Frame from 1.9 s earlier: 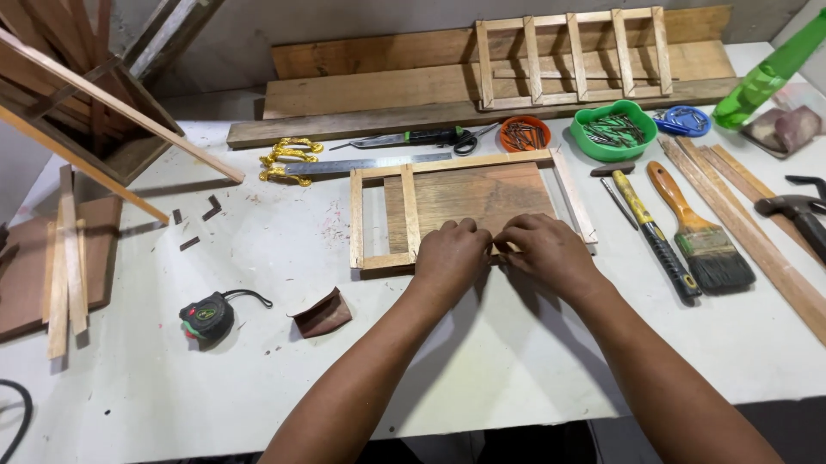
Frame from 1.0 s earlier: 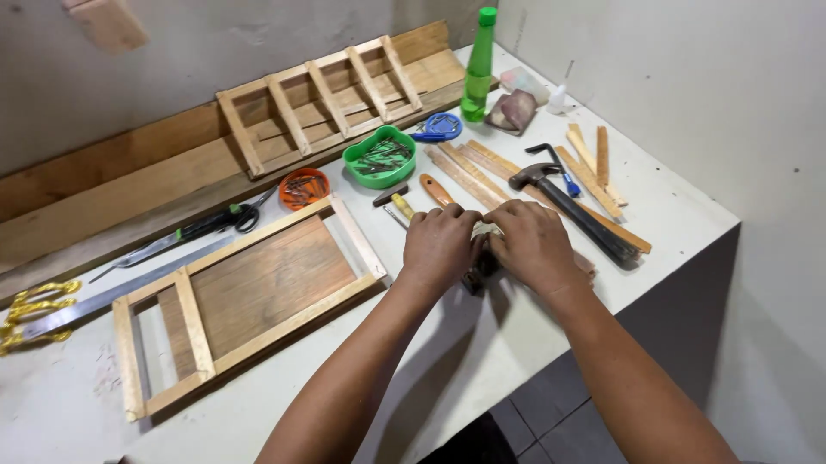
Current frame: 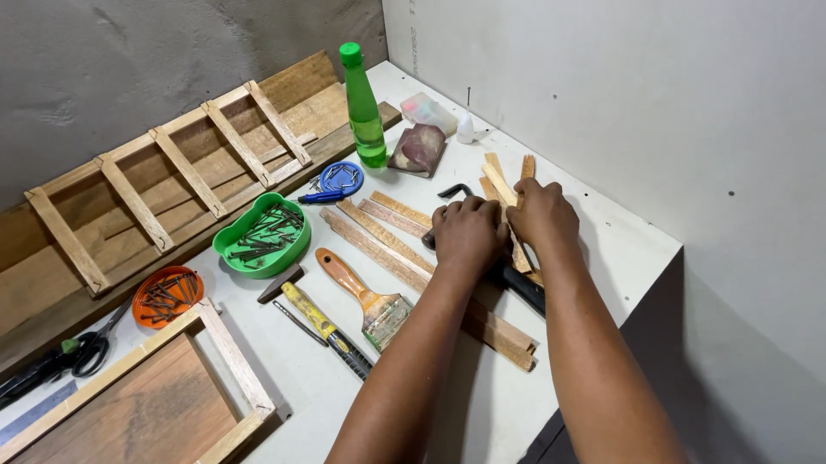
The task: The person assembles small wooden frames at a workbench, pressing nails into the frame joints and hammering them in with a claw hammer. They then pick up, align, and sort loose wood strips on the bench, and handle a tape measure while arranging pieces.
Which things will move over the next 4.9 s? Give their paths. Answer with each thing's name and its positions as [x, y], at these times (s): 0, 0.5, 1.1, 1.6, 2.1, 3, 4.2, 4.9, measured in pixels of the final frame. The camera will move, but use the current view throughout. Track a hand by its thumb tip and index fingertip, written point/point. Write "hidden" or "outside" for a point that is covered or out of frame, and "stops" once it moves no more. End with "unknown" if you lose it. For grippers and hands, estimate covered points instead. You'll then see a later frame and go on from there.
pale wood strip: [501, 184] [502, 187] [488, 172] [501, 176] [499, 169] [501, 193] hidden hidden
short flat wood strip: [528, 169] [528, 169] [528, 169] [528, 169] [528, 169] [528, 169] [500, 175] [500, 163]
left hand: [505, 225]/[496, 209] [501, 215]/[495, 213] [497, 210]/[486, 213] [501, 209]/[489, 194] [503, 209]/[493, 199] [498, 221]/[498, 202] [496, 218]/[485, 193] [492, 214]/[484, 190]
right hand: [509, 214]/[521, 189] [506, 194]/[518, 171] [491, 198]/[500, 194] [508, 183]/[503, 185] [497, 188]/[503, 183] [516, 206]/[523, 191] [520, 198]/[520, 182] [509, 187]/[507, 167]

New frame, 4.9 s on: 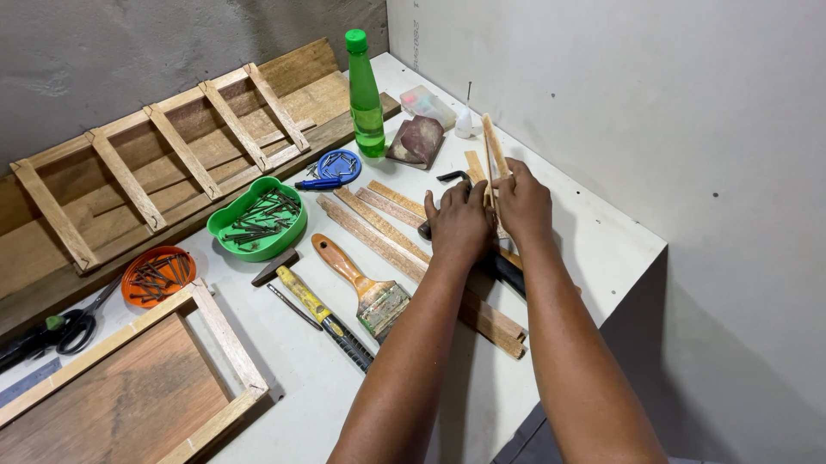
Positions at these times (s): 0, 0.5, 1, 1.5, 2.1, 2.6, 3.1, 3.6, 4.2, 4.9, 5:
short flat wood strip: [497, 157] [499, 151] [509, 154] [443, 187] [157, 346] outside outside outside outside outside outside
left hand: [488, 205]/[481, 182] [490, 192]/[487, 180] [496, 190]/[488, 177] [428, 219]/[433, 204] [158, 376]/[172, 351] outside outside outside outside outside outside
right hand: [506, 179]/[505, 160] [502, 173]/[501, 164] [510, 171]/[497, 167] [453, 200]/[450, 193] [165, 363]/[167, 347] outside outside outside outside outside outside

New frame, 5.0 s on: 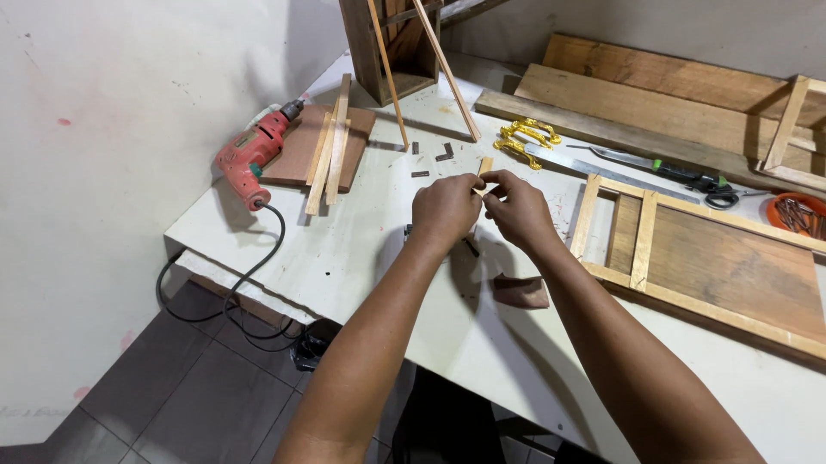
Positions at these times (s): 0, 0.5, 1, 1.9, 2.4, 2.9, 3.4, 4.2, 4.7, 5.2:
light tan wood strip: [319, 168] [319, 168] [319, 168] [336, 140] [333, 149] [345, 146] [330, 132] [362, 130] [510, 167] [582, 194]
thin yellowish wood strip: [343, 150] [343, 150] [343, 150] [344, 128] [342, 129] [364, 143] [387, 157] stops
long wood strip: [338, 139] [338, 139] [338, 139] [329, 153] [330, 163] [330, 152] [348, 146] stops
left hand: [474, 199]/[480, 186] [398, 193]/[399, 181] [340, 193]/[335, 178] [334, 181]/[332, 174] [331, 181]/[321, 177] [319, 154]/[308, 152] [335, 158]/[337, 159] [358, 166]/[357, 155] [505, 192]/[499, 175] [578, 214]/[569, 194]
right hand: [486, 197]/[483, 182] [411, 192]/[406, 178] [355, 179]/[347, 162] [340, 164]/[344, 152] [349, 164]/[354, 134] [350, 162]/[357, 138] [344, 151]/[345, 146] [365, 145]/[358, 145] [515, 169]/[505, 168] [579, 202]/[578, 187]

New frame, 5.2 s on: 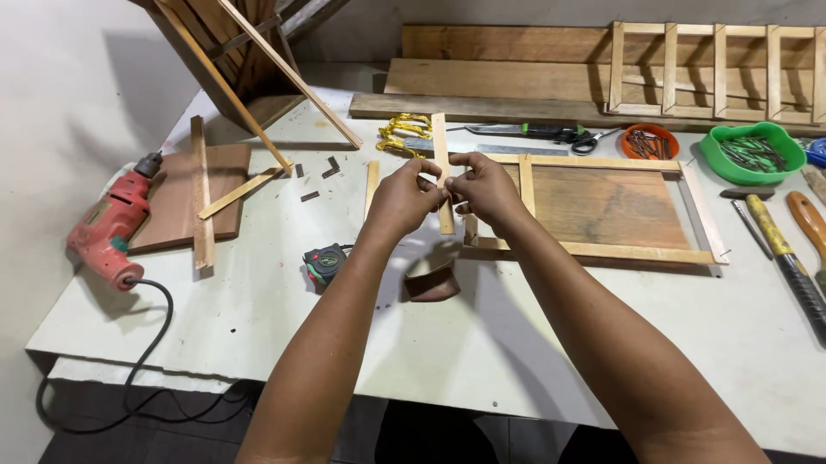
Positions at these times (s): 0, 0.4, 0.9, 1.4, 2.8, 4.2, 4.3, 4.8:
black tape measure: [325, 266] [325, 266] [325, 266] [335, 267] [277, 281] [242, 263] stops
short flat wood strip: [372, 189] [372, 189] [372, 189] [372, 189] [372, 189] [318, 218] [314, 224] [314, 224]
light tan wood strip: [443, 174] [431, 208] [413, 215] [387, 209] [387, 209] [387, 209] [387, 209] [388, 221]
left hand: [446, 193]/[436, 175] [430, 217]/[424, 202] [407, 225]/[399, 210] [350, 255]/[334, 238] [279, 259]/[274, 239] [337, 263]/[334, 257] [351, 255]/[349, 247] [381, 239]/[388, 227]
right hand: [448, 180]/[447, 166] [437, 214]/[440, 187] [418, 220]/[417, 200] [350, 240]/[349, 226] [298, 258]/[288, 229] [353, 256]/[345, 239] [367, 249]/[361, 232] [396, 224]/[399, 218]

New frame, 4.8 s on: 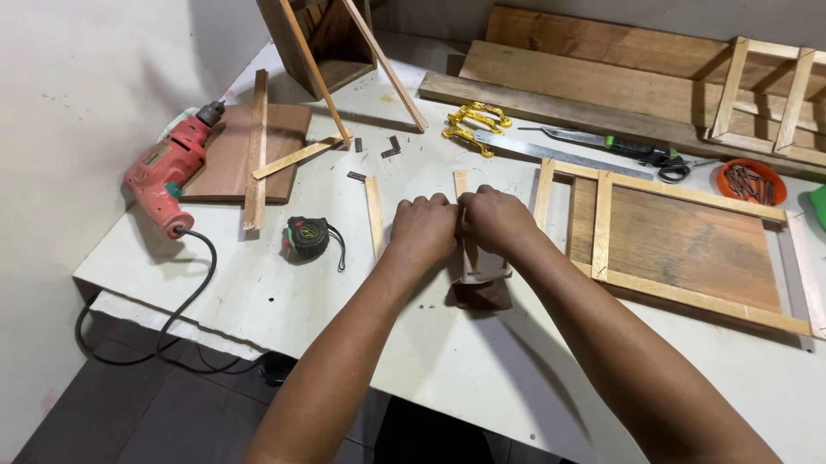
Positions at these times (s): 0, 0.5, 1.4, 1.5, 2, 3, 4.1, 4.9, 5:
folded brown sandpaper: [481, 293] [481, 293] [472, 284] [467, 260] [453, 248] [449, 244] [445, 230] [433, 179] [442, 193]
light tan wood strip: [465, 217] [447, 220] [435, 208] [435, 208] [435, 208] [434, 188] [434, 190] [435, 199] [435, 197]
left hand: [446, 232]/[453, 221] [432, 235]/[432, 221] [463, 288]/[469, 282] [453, 270]/[464, 263] [449, 244]/[442, 241] [441, 248]/[431, 204] [435, 244]/[415, 188] [449, 248]/[416, 178] [442, 246]/[417, 178]
right hand: [463, 219]/[466, 213] [451, 220]/[447, 201] [488, 302]/[486, 282] [473, 304]/[475, 266] [469, 259]/[454, 247] [461, 238]/[447, 222] [448, 240]/[448, 241] [440, 187]/[431, 179] [445, 209]/[436, 197]

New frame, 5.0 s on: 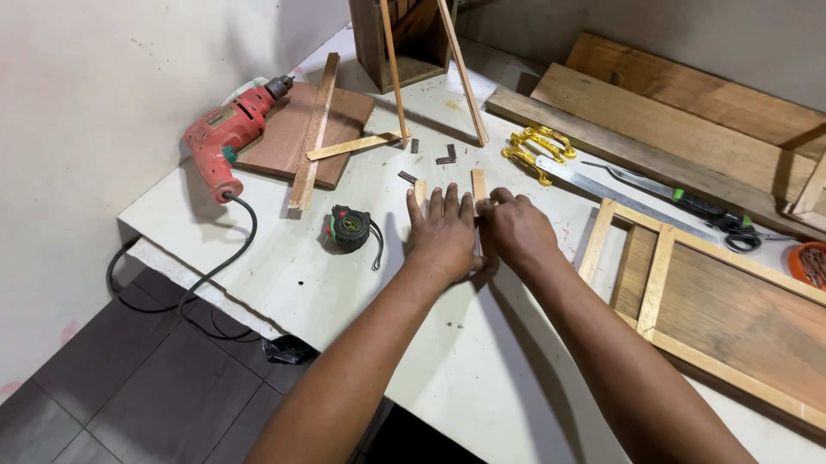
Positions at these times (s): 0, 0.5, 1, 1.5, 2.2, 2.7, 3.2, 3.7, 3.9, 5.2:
folded brown sandpaper: [481, 209] [474, 235] [463, 178] [482, 250] [461, 178] [482, 245] [480, 206] [467, 189] [486, 231] [477, 184]
light tan wood strip: [483, 217] [473, 207] [480, 222] [473, 211] [477, 219] [470, 205] [476, 219] [475, 221] [473, 196] [480, 224]
left hand: [480, 266]/[465, 193] [477, 270]/[456, 196] [486, 280]/[462, 189] [471, 262]/[468, 200] [486, 276]/[462, 191] [472, 260]/[469, 202] [481, 272]/[467, 186] [482, 270]/[468, 191] [474, 259]/[476, 197] [474, 248]/[467, 174]
right hand: [489, 229]/[481, 215] [483, 242]/[481, 235] [478, 191]/[472, 183] [485, 257]/[477, 262] [475, 191]/[470, 184] [487, 252]/[475, 252] [483, 220]/[483, 221] [478, 199]/[472, 193] [484, 248]/[486, 242] [476, 199]/[475, 198]

